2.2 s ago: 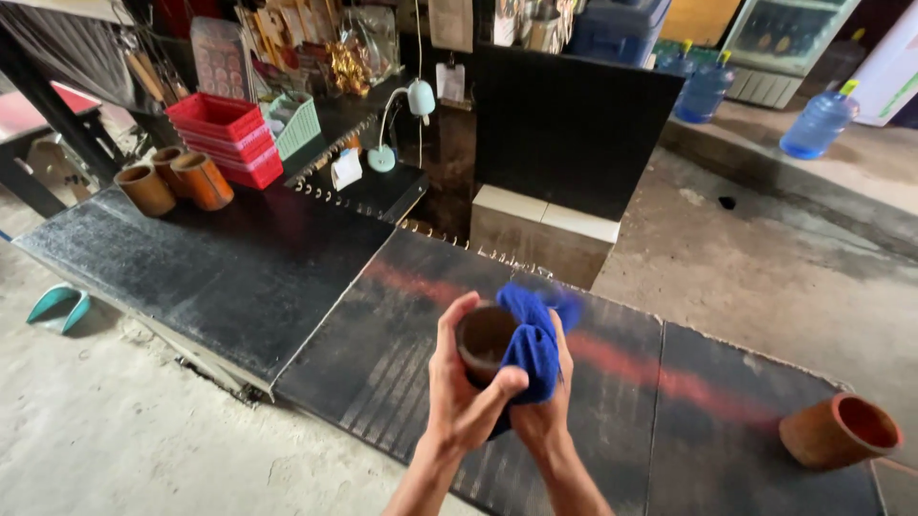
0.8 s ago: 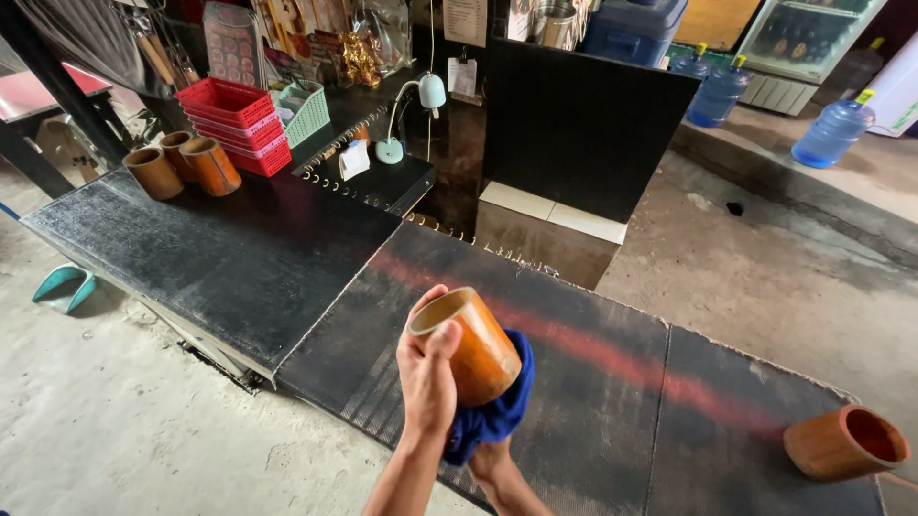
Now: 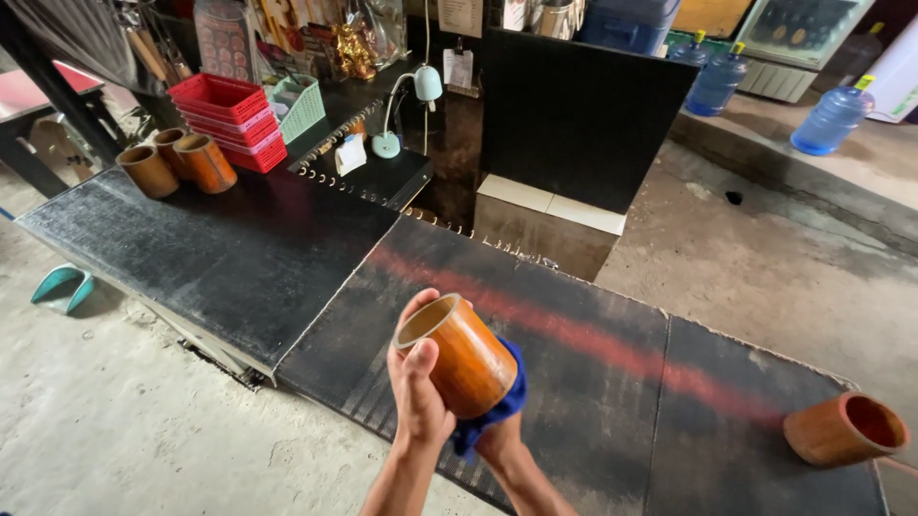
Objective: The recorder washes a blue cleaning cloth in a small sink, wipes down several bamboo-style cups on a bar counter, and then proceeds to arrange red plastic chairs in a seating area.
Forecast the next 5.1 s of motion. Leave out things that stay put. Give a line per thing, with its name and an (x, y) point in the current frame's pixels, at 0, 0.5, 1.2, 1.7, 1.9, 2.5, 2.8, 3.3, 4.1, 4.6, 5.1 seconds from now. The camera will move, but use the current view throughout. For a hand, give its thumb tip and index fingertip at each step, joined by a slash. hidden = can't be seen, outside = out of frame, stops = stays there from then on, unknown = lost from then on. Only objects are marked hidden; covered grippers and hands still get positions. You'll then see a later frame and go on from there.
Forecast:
blue cleaning cloth: (495, 406) (513, 360) (460, 358) (382, 391) (361, 395) (244, 404) (213, 381) (167, 433) (205, 247) (264, 229) (296, 246)
bamboo cup: (458, 357) (472, 333) (422, 351) (348, 370) (299, 391) (130, 429) (85, 423) outside (119, 209) (201, 175) (212, 169)
left hand: (427, 344)/(433, 296) (496, 357)/(440, 301) (438, 381)/(414, 308) (319, 406)/(323, 339) (299, 422)/(290, 349) (20, 464)/(81, 394) outside/(35, 392) (9, 426)/outside (150, 201)/(90, 195) (225, 182)/(167, 159) (278, 236)/(292, 236)
right hand: (473, 368)/(478, 346) (511, 360)/(518, 315) (431, 354)/(450, 303) (353, 408)/(381, 337) (343, 402)/(357, 353) (224, 409)/(218, 388) (165, 407)/(179, 374) (138, 417)/(115, 404) (211, 255)/(189, 242) (255, 232)/(254, 226) (310, 242)/(316, 235)

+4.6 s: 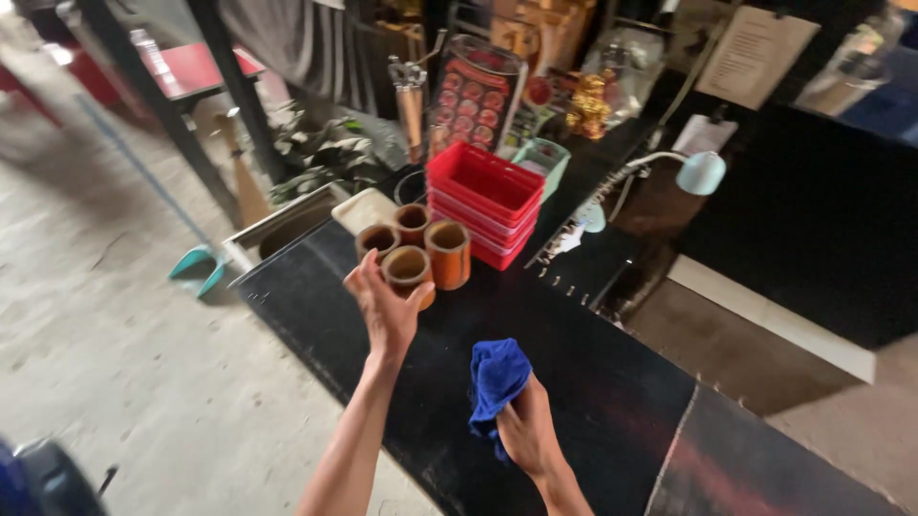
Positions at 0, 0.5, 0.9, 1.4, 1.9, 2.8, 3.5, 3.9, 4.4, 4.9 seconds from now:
blue cleaning cloth: (496, 380) (559, 432) (696, 496) outside outside outside outside outside outside outside
bamboo cup: (409, 277) (438, 289) stops
left hand: (432, 286)/(372, 252) (540, 417)/(548, 409) (701, 470)/(719, 433) outside outside outside outside unknown
right hand: (486, 384)/(481, 369) (586, 436)/(579, 411) (786, 515)/(800, 495) outside outside outside outside outside outside outside

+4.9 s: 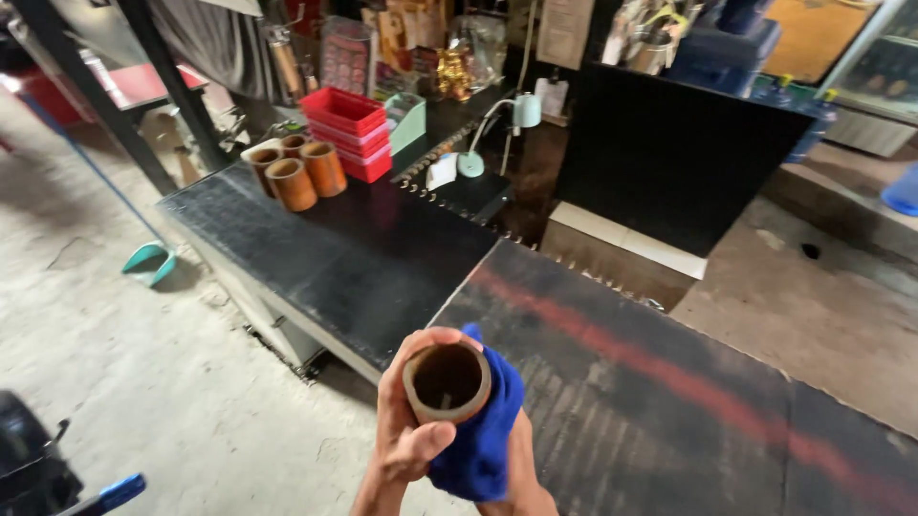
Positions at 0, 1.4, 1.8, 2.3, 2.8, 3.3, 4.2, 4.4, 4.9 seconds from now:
blue cleaning cloth: (483, 430) (407, 391) (353, 423) (326, 420) (298, 477) (301, 411) (326, 380) (304, 382) (270, 379)
bamboo cup: (448, 383) (277, 393) (199, 405) (191, 410) (100, 429) (134, 435) (147, 441) (168, 449) (69, 464)
left hand: (451, 429)/(453, 334) (353, 447)/(331, 333) (232, 407)/(261, 337) (164, 378)/(241, 341) (186, 439)/(164, 368) (248, 436)/(201, 382) (268, 424)/(184, 400) (243, 442)/(223, 393) (205, 437)/(134, 408)
right hand: (439, 415)/(473, 355) (352, 387)/(367, 358) (283, 407)/(308, 354) (277, 433)/(301, 373) (257, 432)/(255, 392) (259, 408)/(257, 381) (287, 415)/(292, 406) (275, 401)/(269, 398) (255, 407)/(239, 391)

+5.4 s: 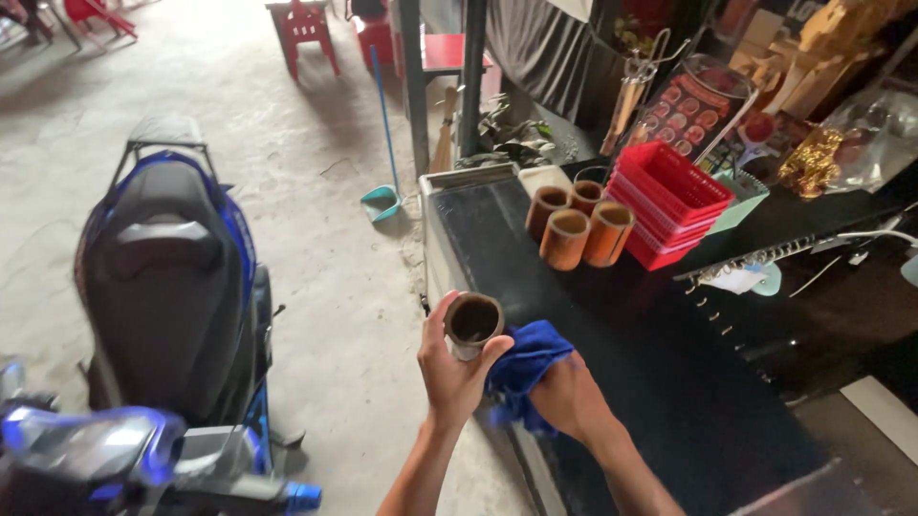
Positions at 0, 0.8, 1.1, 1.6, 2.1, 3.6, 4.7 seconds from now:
blue cleaning cloth: (525, 365) (593, 317) (572, 298) (450, 293) (314, 294) (214, 170) (203, 122)
bamboo cup: (472, 325) (531, 226) (539, 249) (539, 249) hidden hidden hidden
left hand: (512, 337)/(453, 293) (545, 243)/(510, 212) (548, 252)/(517, 216) (421, 300)/(420, 289) (269, 304)/(264, 289) (183, 173)/(184, 166) (181, 132)/(176, 127)
right hand: (514, 368)/(510, 359) (586, 314)/(578, 305) (566, 293)/(557, 295) (445, 288)/(442, 280) (345, 257)/(325, 265) (242, 154)/(234, 158) (211, 104)/(210, 109)

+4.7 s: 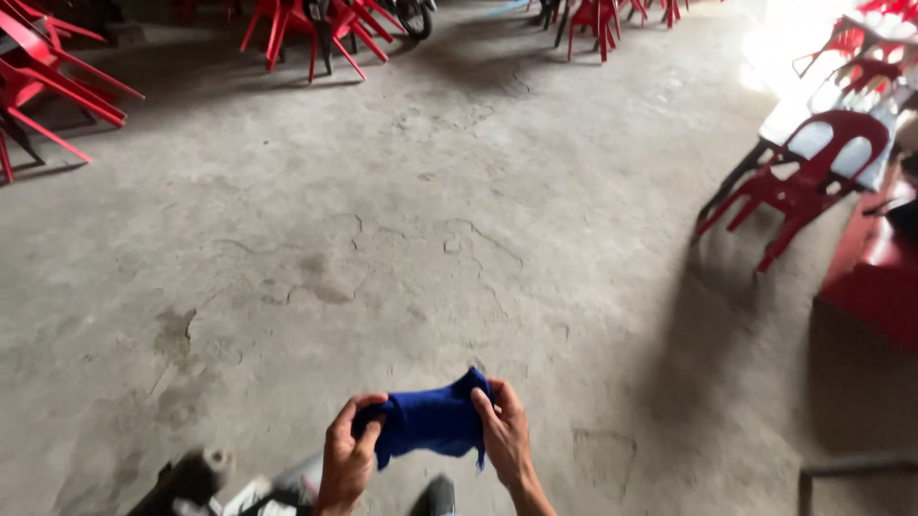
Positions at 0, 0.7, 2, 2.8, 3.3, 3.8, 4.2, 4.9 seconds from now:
blue cleaning cloth: (427, 421) (425, 237) outside outside outside outside outside hidden
left hand: (377, 418)/(384, 400) (405, 228)/(402, 233) outside outside outside outside outside unknown
right hand: (476, 396)/(473, 389) (428, 197)/(423, 200) outside outside outside outside outside unknown

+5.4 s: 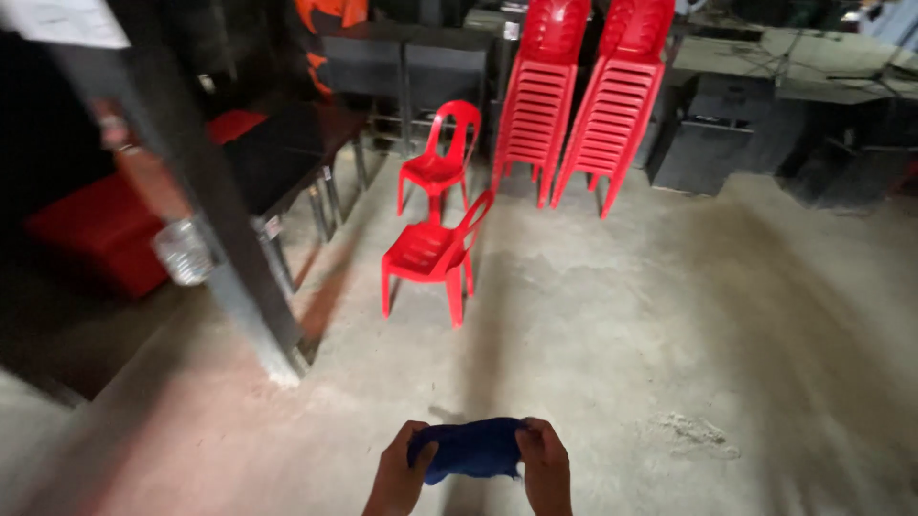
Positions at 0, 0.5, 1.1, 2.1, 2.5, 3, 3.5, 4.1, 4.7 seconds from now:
blue cleaning cloth: (469, 447) (500, 325) (469, 219) (373, 188) (343, 179) (312, 157) (264, 156) (233, 177) (252, 142)
red plastic chair: (433, 255) (433, 255) (433, 255) (406, 257) (372, 203) (334, 180) (296, 174) (273, 171) (259, 144)
left hand: (432, 442)/(428, 433) (496, 321)/(487, 312) (477, 207)/(463, 208) unknown
right hand: (521, 432)/(520, 424) (531, 311)/(529, 311) (490, 209)/(488, 209) (444, 232)/(437, 228) (375, 162)/(370, 161) (335, 142)/(333, 141) (289, 137)/(289, 140) (254, 142)/(251, 142) (260, 141)/(250, 134)

